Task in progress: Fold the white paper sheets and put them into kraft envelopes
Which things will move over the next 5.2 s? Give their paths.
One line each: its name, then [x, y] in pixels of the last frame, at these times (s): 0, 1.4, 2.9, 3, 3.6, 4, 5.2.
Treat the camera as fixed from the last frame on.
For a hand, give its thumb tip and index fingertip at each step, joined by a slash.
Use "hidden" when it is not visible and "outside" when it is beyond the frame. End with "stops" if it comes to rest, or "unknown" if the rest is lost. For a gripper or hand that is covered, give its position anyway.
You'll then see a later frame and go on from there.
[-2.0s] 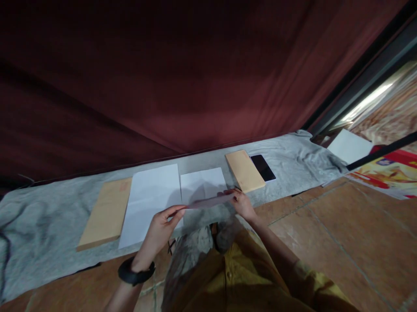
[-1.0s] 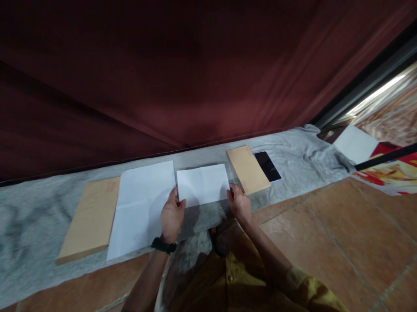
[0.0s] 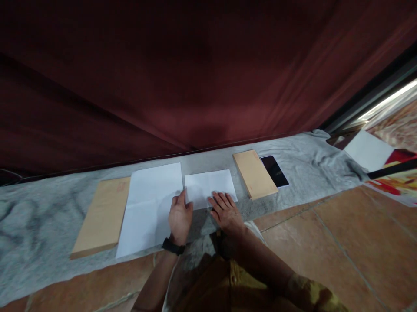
folded white paper sheet: [210, 188] [210, 189] [210, 190] [210, 189] [209, 188] [210, 188] [218, 185]
left hand: [190, 202]/[186, 190] [215, 221]/[202, 206] [206, 220]/[202, 206] [201, 220]/[200, 206] [199, 212]/[205, 201] [202, 210]/[206, 207] [197, 201]/[193, 193]
right hand: [212, 212]/[208, 199] [235, 218]/[233, 202] [219, 210]/[211, 201] [219, 209]/[211, 201] [216, 207]/[210, 202] [217, 206]/[210, 199] [235, 182]/[229, 184]

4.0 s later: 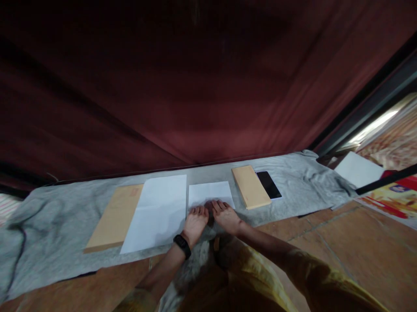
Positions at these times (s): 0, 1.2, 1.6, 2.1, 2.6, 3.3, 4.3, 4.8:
left hand: [202, 216]/[206, 214] [199, 204]/[195, 199] [193, 200]/[196, 199] [198, 211]/[195, 199] [221, 230]/[215, 211] [215, 234]/[205, 214] [214, 237]/[204, 216] [221, 236]/[216, 216]
right hand: [216, 214]/[210, 207] [230, 188]/[226, 190] [220, 208]/[213, 201] [218, 225]/[215, 213] [222, 230]/[220, 214] [237, 224]/[236, 211] [234, 223]/[232, 210] [233, 224]/[231, 210]

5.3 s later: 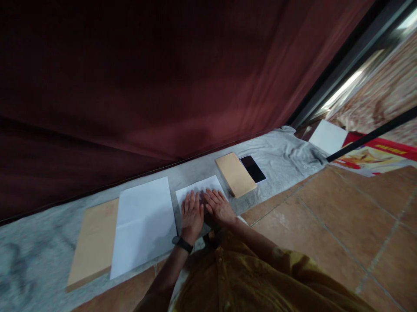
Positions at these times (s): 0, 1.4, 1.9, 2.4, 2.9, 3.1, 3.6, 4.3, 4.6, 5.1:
left hand: [202, 207]/[199, 194] [203, 205]/[200, 193] [206, 211]/[205, 199] [207, 224]/[208, 210] [205, 232]/[201, 216] [204, 234]/[199, 217] [203, 236]/[198, 217] [199, 236]/[198, 218] [200, 234]/[198, 217] [204, 233]/[199, 216]
right hand: [207, 207]/[203, 196] [210, 211]/[204, 202] [211, 211]/[205, 203] [212, 212]/[206, 202] [221, 215]/[215, 204] [225, 216]/[220, 204] [226, 209]/[223, 199] [225, 204]/[225, 202] [226, 202]/[224, 202] [218, 211]/[215, 212]

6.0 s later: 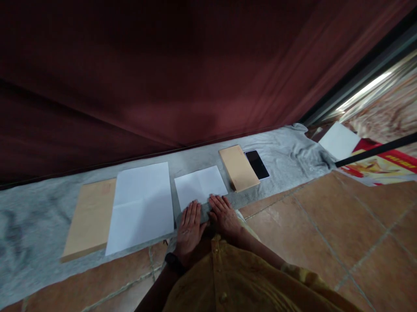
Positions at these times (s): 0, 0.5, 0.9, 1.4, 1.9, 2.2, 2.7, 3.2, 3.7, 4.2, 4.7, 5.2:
folded white paper sheet: [200, 188] [200, 187] [200, 188] [200, 188] [200, 188] [200, 188] [200, 188] [201, 187] [202, 189] [201, 180] [209, 167] [203, 198]
left hand: [204, 222]/[200, 205] [196, 224]/[192, 209] [193, 225]/[189, 210] [210, 219]/[207, 203] [206, 221]/[209, 204] [206, 222]/[201, 206] [197, 225]/[190, 209] [196, 178]/[194, 171] [199, 175]/[197, 175] [198, 169]/[191, 172] [191, 174]/[187, 171] [183, 218]/[192, 212]
right hand: [211, 214]/[208, 201] [223, 208]/[222, 195] [225, 208]/[223, 195] [226, 209]/[223, 195] [210, 211]/[205, 199] [215, 212]/[209, 200] [224, 209]/[219, 197] [227, 207]/[224, 199] [216, 206]/[212, 206] [216, 198]/[215, 202] [221, 182]/[218, 180] [217, 209]/[212, 201]

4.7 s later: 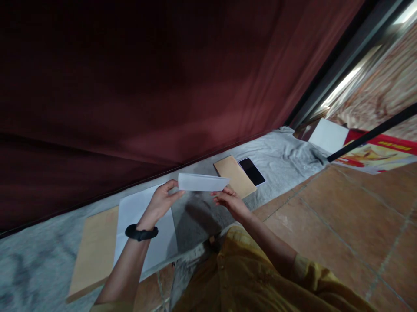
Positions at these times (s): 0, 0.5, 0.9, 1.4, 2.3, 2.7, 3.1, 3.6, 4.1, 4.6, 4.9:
folded white paper sheet: [203, 183] [203, 214] [205, 219] [201, 209] [200, 207] [200, 205] [201, 205] [200, 205] [201, 210] [199, 208] [198, 206]
left hand: [186, 192]/[183, 190] [186, 237]/[194, 230] [185, 236]/[193, 227] [189, 229]/[192, 225] [190, 221]/[185, 215] [205, 231]/[201, 215] [211, 231]/[208, 216] [209, 231]/[205, 215] [191, 228]/[190, 222] [188, 223]/[186, 218] [188, 221]/[185, 215]
right hand: [216, 195]/[214, 193] [218, 223]/[213, 215] [224, 219]/[217, 215] [222, 215]/[218, 212] [218, 210]/[221, 210] [218, 209]/[220, 210] [218, 208]/[221, 209] [219, 208]/[219, 208] [222, 215]/[217, 213] [218, 208]/[220, 210] [217, 206]/[219, 208]

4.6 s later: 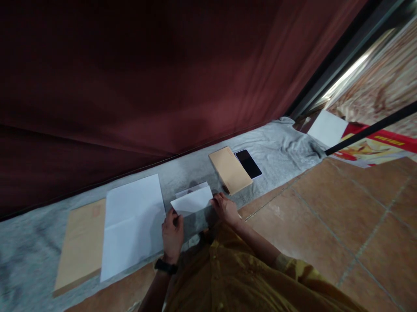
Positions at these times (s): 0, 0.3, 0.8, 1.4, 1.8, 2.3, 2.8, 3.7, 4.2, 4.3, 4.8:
left hand: [181, 216]/[179, 211] [181, 214]/[177, 207] [181, 213]/[172, 203] [181, 213]/[176, 203] [181, 214]/[182, 205] [182, 214]/[182, 205] [182, 215]/[183, 204] [185, 216]/[183, 206] [208, 221]/[205, 204] [209, 222]/[205, 205] [212, 226]/[208, 207]
right hand: [212, 201]/[214, 202] [211, 198]/[214, 200] [212, 198]/[214, 198] [212, 198]/[214, 198] [212, 198]/[214, 198] [212, 199]/[212, 193] stops

